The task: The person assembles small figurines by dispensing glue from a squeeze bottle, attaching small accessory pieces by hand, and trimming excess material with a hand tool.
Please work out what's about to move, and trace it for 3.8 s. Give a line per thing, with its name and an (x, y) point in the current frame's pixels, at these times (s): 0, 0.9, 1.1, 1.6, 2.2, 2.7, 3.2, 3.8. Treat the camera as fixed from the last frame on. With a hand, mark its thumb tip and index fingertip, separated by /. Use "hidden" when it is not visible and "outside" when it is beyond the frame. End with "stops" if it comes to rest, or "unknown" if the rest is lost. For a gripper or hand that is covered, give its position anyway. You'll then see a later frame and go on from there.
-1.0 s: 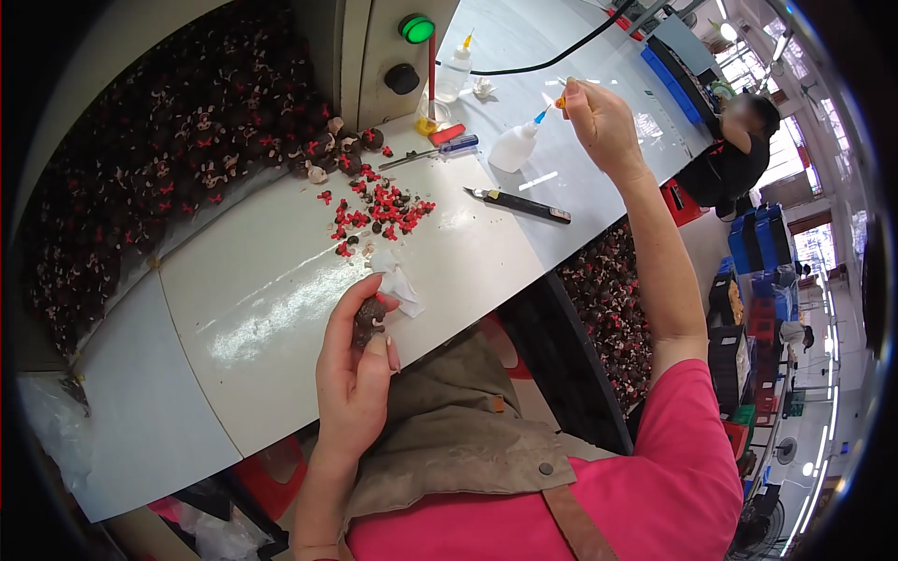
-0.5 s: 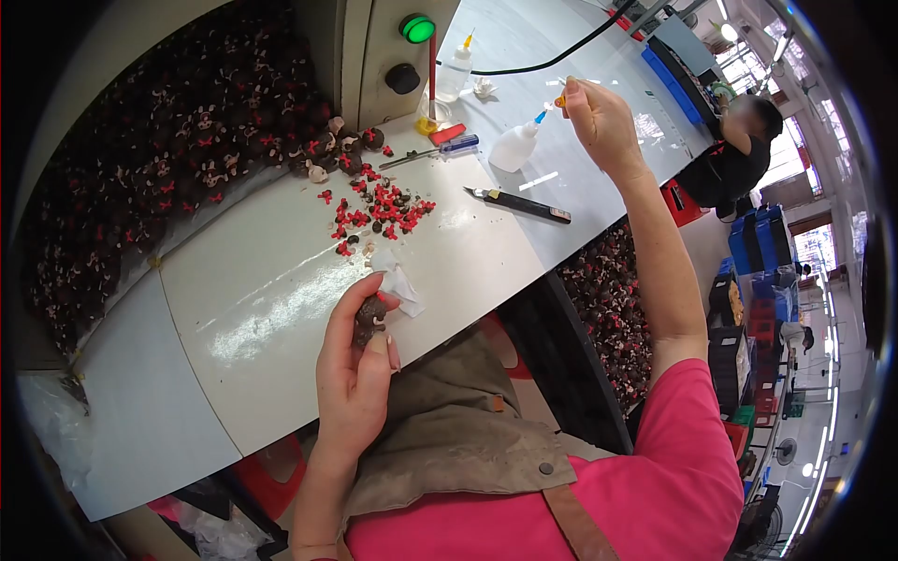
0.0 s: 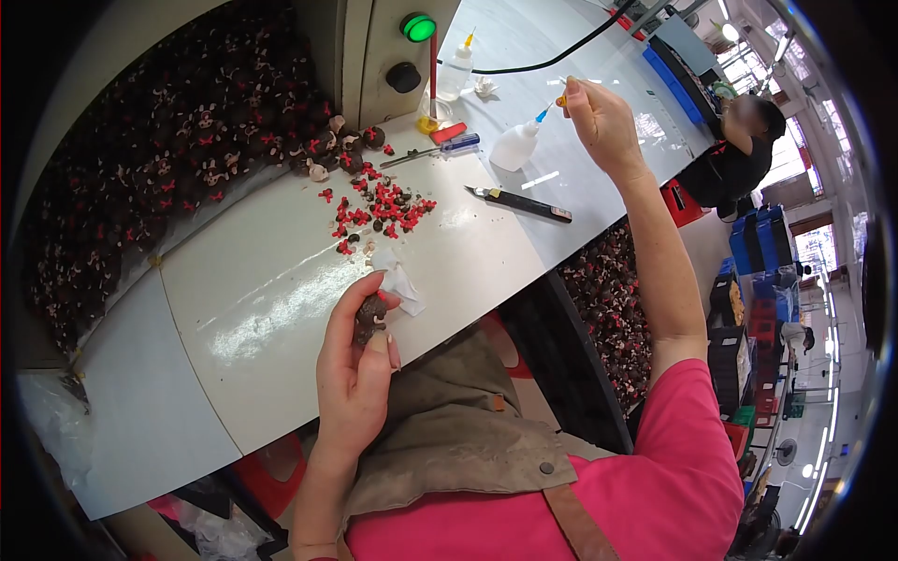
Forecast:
small dark brown figurine with red bow: hidden (372, 318) (371, 319) (372, 319) (375, 318) (377, 319) (379, 320) (467, 330)
green and yellow glue tube: (567, 105) (564, 155) stops
right hand: (568, 82)/(568, 106) (561, 129)/(556, 120) (517, 155)/(527, 137) (505, 162)/(516, 148) (482, 270)/(481, 237) (464, 276)/(464, 268) (468, 275)/(466, 270) (466, 345)/(463, 310)

